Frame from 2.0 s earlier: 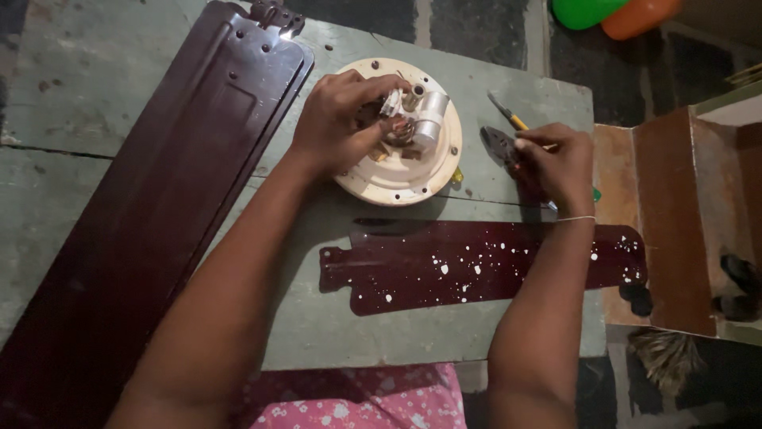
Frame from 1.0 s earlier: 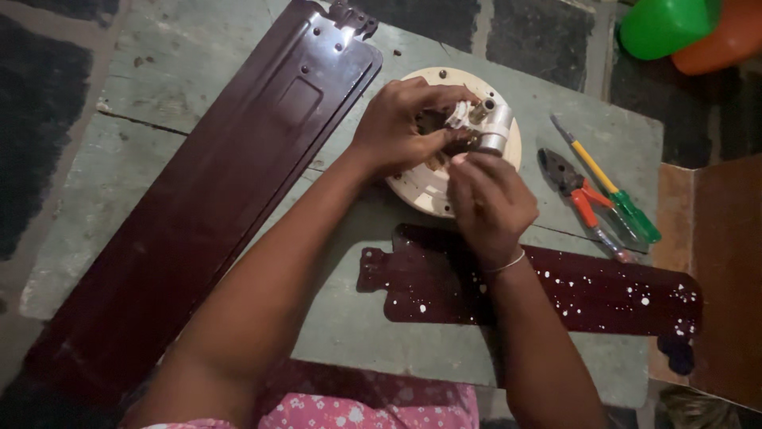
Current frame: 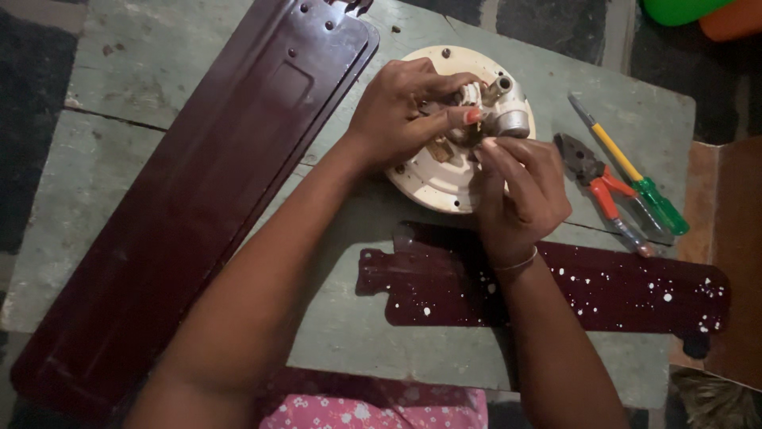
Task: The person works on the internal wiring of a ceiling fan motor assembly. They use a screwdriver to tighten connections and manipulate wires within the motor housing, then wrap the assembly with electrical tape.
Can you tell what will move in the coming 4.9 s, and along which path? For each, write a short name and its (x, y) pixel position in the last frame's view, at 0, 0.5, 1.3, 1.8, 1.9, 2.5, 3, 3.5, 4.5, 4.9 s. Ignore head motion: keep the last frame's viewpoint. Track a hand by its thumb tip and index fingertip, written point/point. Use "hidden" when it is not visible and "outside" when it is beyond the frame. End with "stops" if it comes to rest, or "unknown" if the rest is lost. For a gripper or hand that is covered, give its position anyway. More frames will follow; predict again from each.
small metal screw: (480, 130) (474, 131) (485, 134) (495, 148) (498, 149) (516, 155) (532, 160) (538, 145) (542, 144) (532, 151)
left hand: (473, 117)/(471, 79) (470, 118)/(467, 87) (470, 122)/(487, 79) (474, 129)/(486, 88) (474, 129)/(487, 89) (473, 117)/(484, 78) (472, 132)/(483, 93) (471, 135)/(487, 90) (478, 126)/(488, 88) (468, 114)/(480, 81)
right hand: (484, 153)/(486, 142) (472, 144)/(477, 145) (484, 135)/(487, 146) (496, 148)/(506, 143) (493, 142)/(502, 141) (507, 149)/(511, 142) (524, 165)/(538, 163) (542, 153)/(562, 151) (545, 150)/(563, 147) (535, 156)/(555, 152)

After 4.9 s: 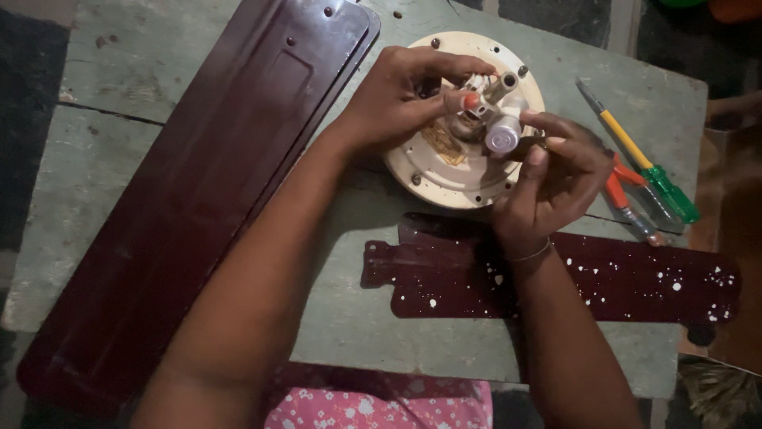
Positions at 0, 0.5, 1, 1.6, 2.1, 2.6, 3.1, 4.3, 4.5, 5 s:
small metal screw: (536, 141) (546, 136) (546, 137) (545, 136) (489, 138) (502, 140) (483, 127) (519, 132) (510, 131) (491, 131)
left hand: (469, 104)/(482, 69) (478, 115)/(482, 77) (474, 114)/(480, 78) (475, 114)/(484, 74) (478, 113)/(484, 78) (481, 115)/(485, 75) (483, 114)/(485, 77) (464, 122)/(481, 82) (468, 122)/(480, 81) (471, 116)/(484, 75)
right hand: (539, 146)/(560, 141) (550, 143)/(568, 141) (550, 145)/(570, 140) (548, 144)/(566, 139) (501, 142)/(502, 141) (511, 138)/(512, 137) (483, 136)/(489, 135) (517, 139)/(524, 138) (509, 139)/(514, 138) (493, 141)/(499, 142)

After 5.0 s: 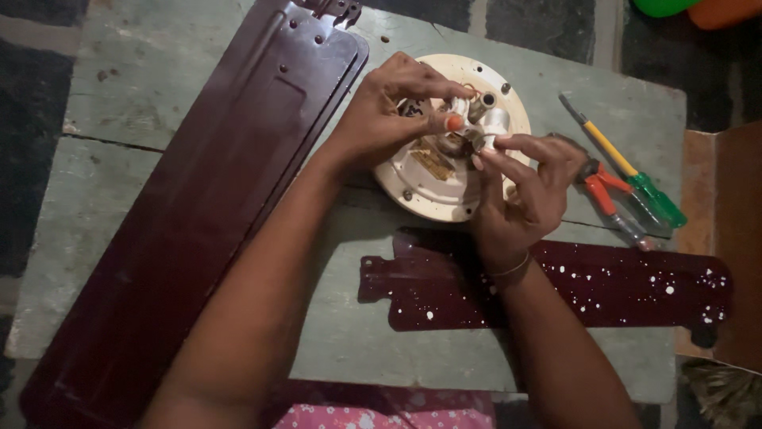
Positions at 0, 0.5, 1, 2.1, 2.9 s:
small metal screw: (474, 147) (491, 143) (497, 142) (480, 138) (473, 143)
right hand: (476, 156)/(482, 156) (488, 149)/(494, 147) (492, 148)/(497, 146) (481, 149)/(484, 145) (475, 159)/(476, 153)

